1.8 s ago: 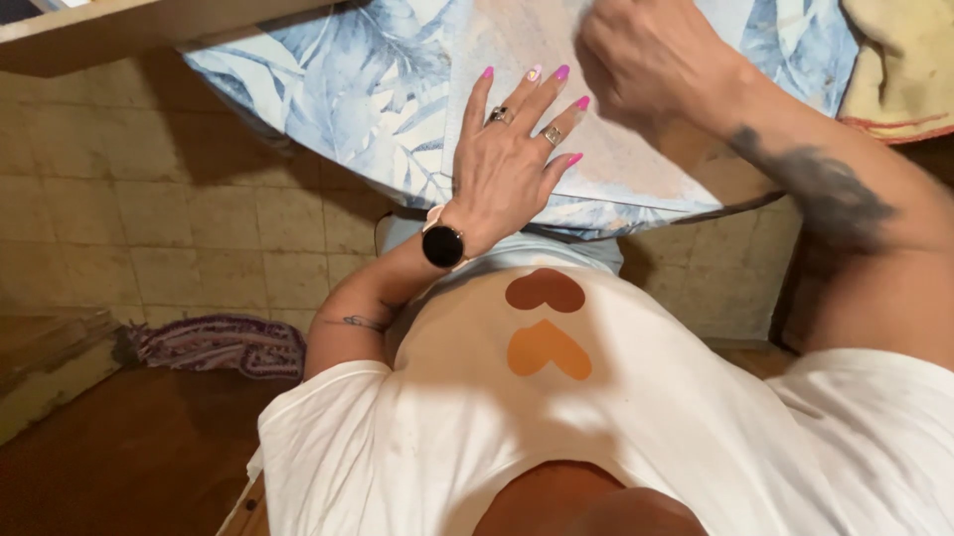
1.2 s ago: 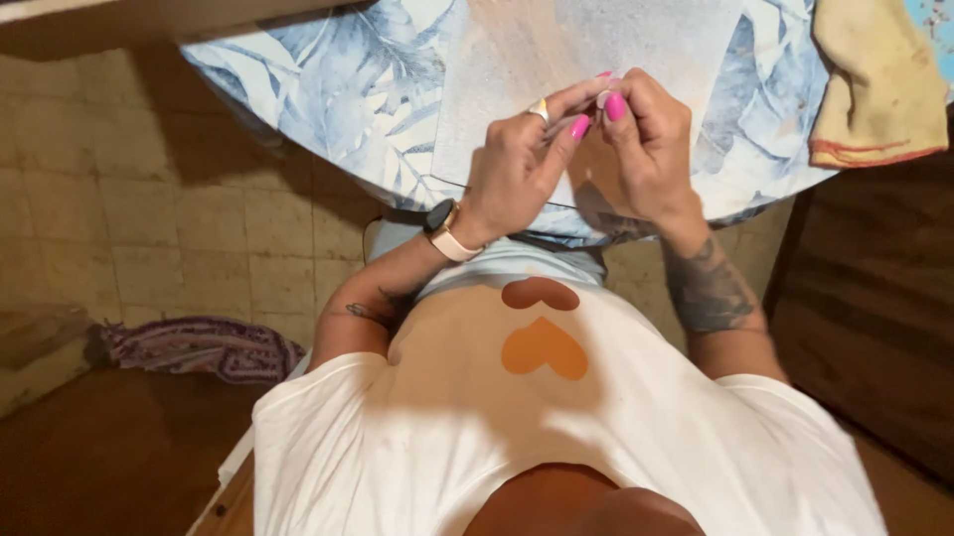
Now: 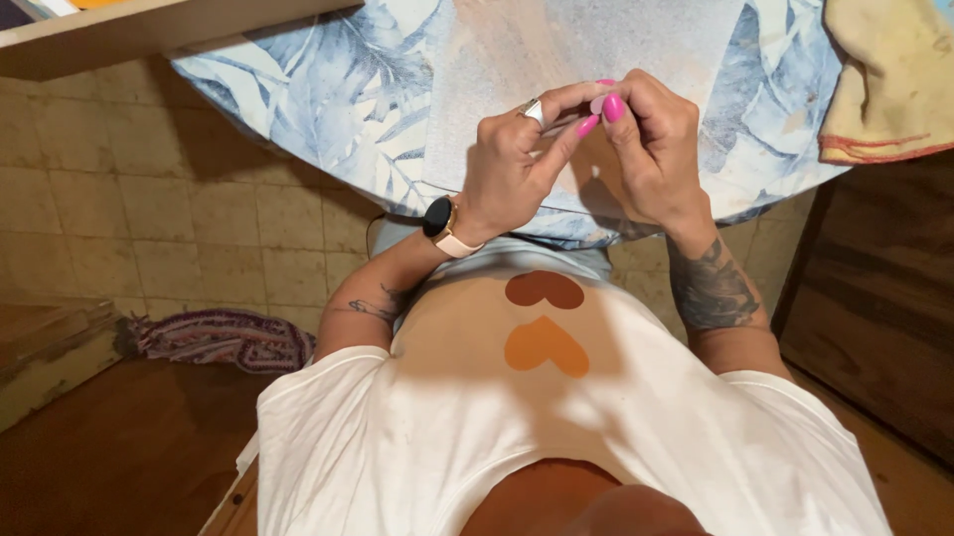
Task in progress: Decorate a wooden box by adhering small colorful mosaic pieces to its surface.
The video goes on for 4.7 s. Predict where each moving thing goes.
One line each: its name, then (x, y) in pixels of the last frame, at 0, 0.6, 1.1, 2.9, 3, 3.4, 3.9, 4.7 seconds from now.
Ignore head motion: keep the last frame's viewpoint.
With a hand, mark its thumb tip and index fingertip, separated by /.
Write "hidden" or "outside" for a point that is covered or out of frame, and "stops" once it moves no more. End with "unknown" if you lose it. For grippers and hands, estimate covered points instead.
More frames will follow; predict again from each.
small round pink mosaic tile: (599, 104) hidden hidden hidden hidden (634, 122) (599, 132) hidden
left hand: (589, 124)/(604, 90) (574, 147)/(575, 105) (551, 162)/(555, 125) (555, 180)/(554, 131) (557, 182)/(556, 133) (595, 163)/(590, 100) (587, 150)/(599, 121) (546, 156)/(556, 124)
right hand: (610, 101)/(594, 115) (597, 69)/(598, 90) (565, 43)/(577, 65) unknown

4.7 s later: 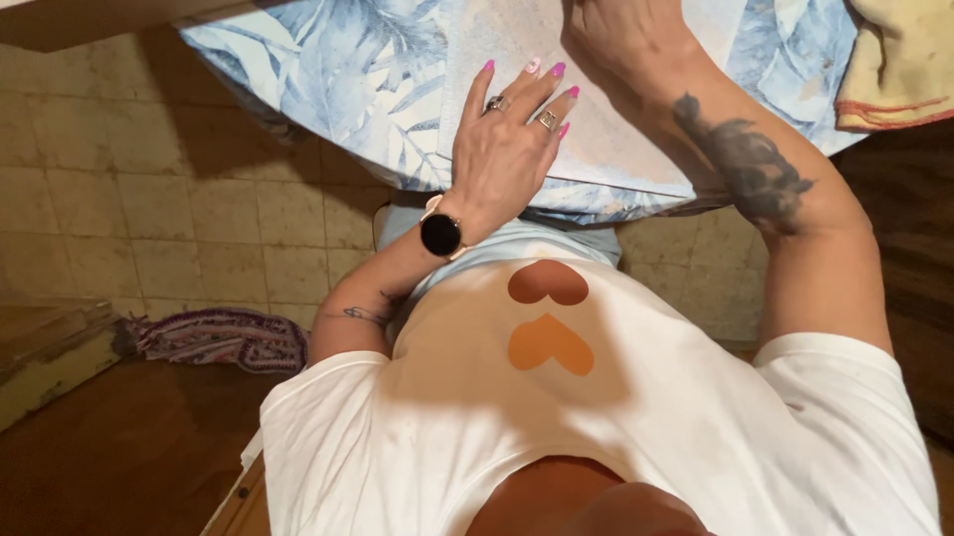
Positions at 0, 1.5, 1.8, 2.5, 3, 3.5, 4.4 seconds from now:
small round pink mosaic tile: hidden (608, 88) (604, 85) (603, 100) (587, 103) (590, 113) (587, 78)
left hand: (562, 127)/(572, 94) (599, 104)/(624, 46) (598, 102)/(624, 44) (605, 118)/(619, 62) (584, 116)/(609, 74) (584, 123)/(618, 81) (578, 92)/(600, 60)
right hand: (588, 21)/(606, 38) (618, 89)/(601, 103) (620, 91)/(597, 97) (614, 94)/(597, 110) (611, 112)/(576, 119) (609, 116)/(580, 133) (624, 91)/(609, 72)

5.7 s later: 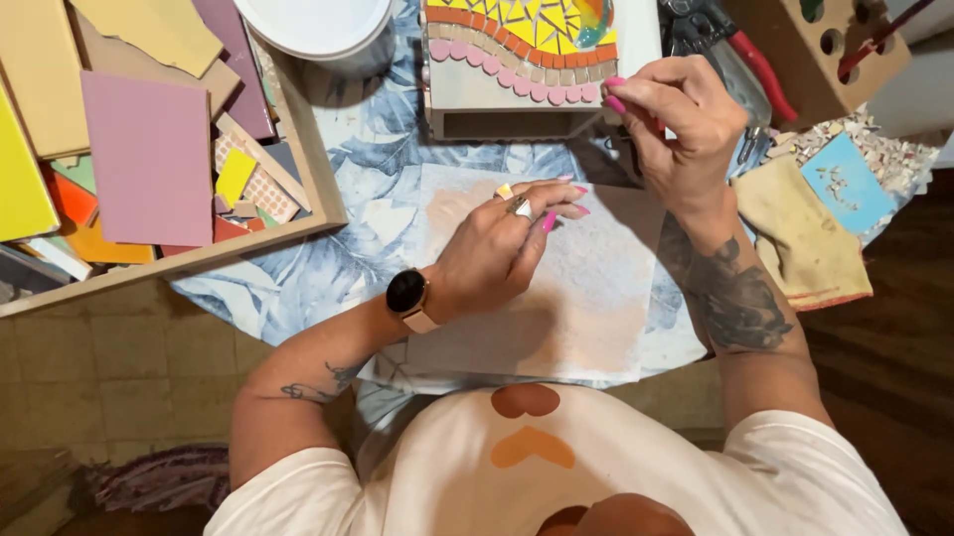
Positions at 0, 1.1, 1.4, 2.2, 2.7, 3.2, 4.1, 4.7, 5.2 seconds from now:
small round pink mosaic tile: (613, 85) (608, 90) (607, 87) (584, 99) (584, 101) (583, 104) (575, 210) (555, 259) (536, 303)
left hand: (545, 216)/(578, 209) (541, 226)/(573, 218) (541, 224)/(572, 215) (543, 228)/(571, 207) (546, 230)/(572, 209) (546, 232)/(572, 210) (480, 250)/(494, 219) (507, 310)/(509, 278) (540, 327)/(530, 310)
right hand: (615, 88)/(614, 78) (634, 105)/(621, 97) (636, 103)/(619, 94) (586, 106)/(583, 74) (599, 111)/(606, 74) (593, 106)/(600, 84) (606, 203)/(602, 183) (567, 228)/(576, 233) (539, 310)/(537, 314)

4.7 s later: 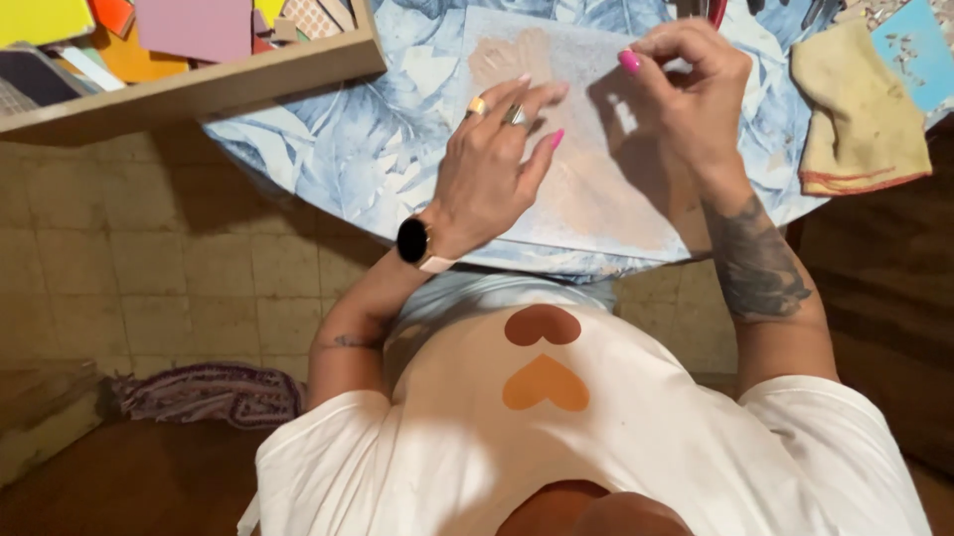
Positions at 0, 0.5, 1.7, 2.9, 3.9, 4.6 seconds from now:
small round pink mosaic tile: (605, 89) (583, 134) hidden (581, 165) hidden (577, 180)
left hand: (554, 135)/(561, 89) (590, 145)/(582, 123) (546, 283)/(546, 219) (578, 182)/(586, 154) (558, 279)/(552, 207) (558, 206)/(560, 170)
right hand: (623, 47)/(632, 53) (589, 129)/(586, 140) (521, 97)/(527, 108) (591, 160)/(589, 180) (519, 123)/(540, 138) (581, 185)/(583, 201)

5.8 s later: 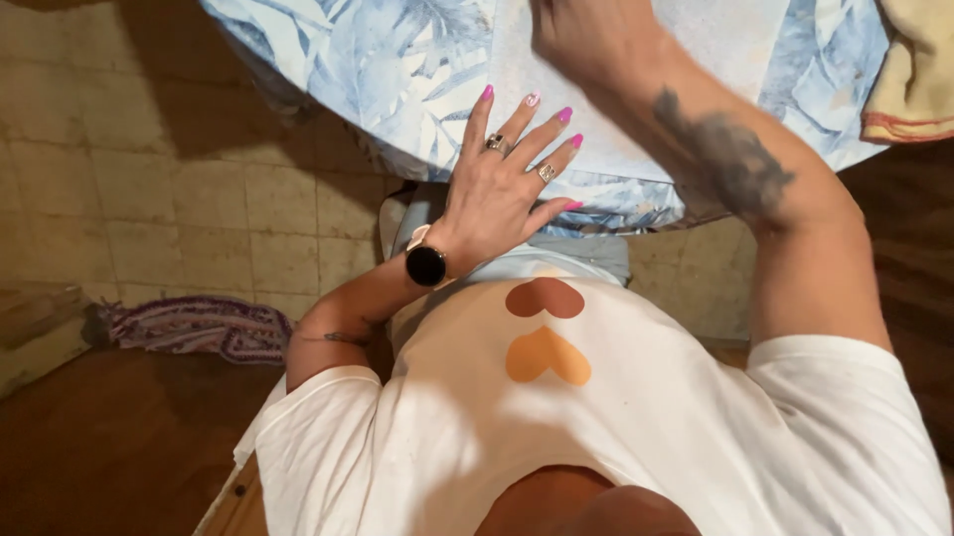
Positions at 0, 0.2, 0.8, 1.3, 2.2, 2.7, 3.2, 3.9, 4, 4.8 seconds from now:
left hand: (578, 201)/(580, 141) (580, 205)/(577, 140) (597, 126)/(598, 86) (607, 116)/(610, 95) (581, 199)/(584, 140) (584, 202)/(585, 138) (586, 207)/(580, 135) (599, 137)/(594, 101) (605, 129)/(615, 94) (591, 193)/(585, 144)
right hand: (557, 29)/(556, 38) (557, 65)/(577, 72) (622, 103)/(629, 121) (623, 96)/(626, 122) (547, 46)/(563, 53) (685, 154)/(694, 155) unknown

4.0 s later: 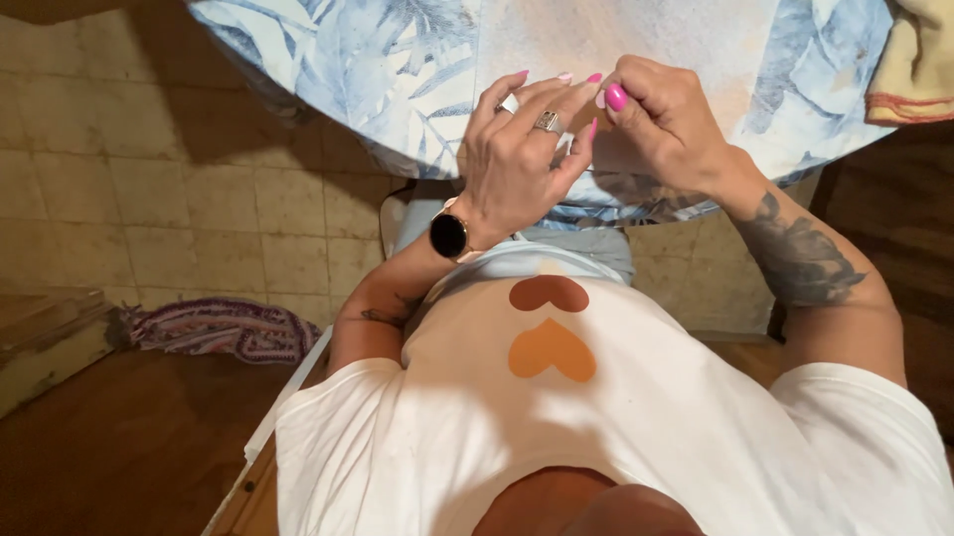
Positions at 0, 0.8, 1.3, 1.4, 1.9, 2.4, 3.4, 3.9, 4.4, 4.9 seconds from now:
left hand: (590, 122)/(597, 86) (581, 188)/(573, 137) (573, 193)/(573, 137) (575, 197)/(571, 138) (584, 138)/(579, 88) (593, 122)/(594, 105) (575, 194)/(571, 133) (577, 145)/(568, 87) (576, 125)/(581, 98) (576, 178)/(565, 137)
right hand: (610, 91)/(614, 117) (659, 131)/(665, 132) (539, 44)/(558, 52) (581, 116)/(601, 99) (613, 100)/(619, 117) (610, 104)/(602, 129) outside/(558, 23) (616, 116)/(620, 92) (597, 102)/(603, 127) (643, 112)/(672, 125)

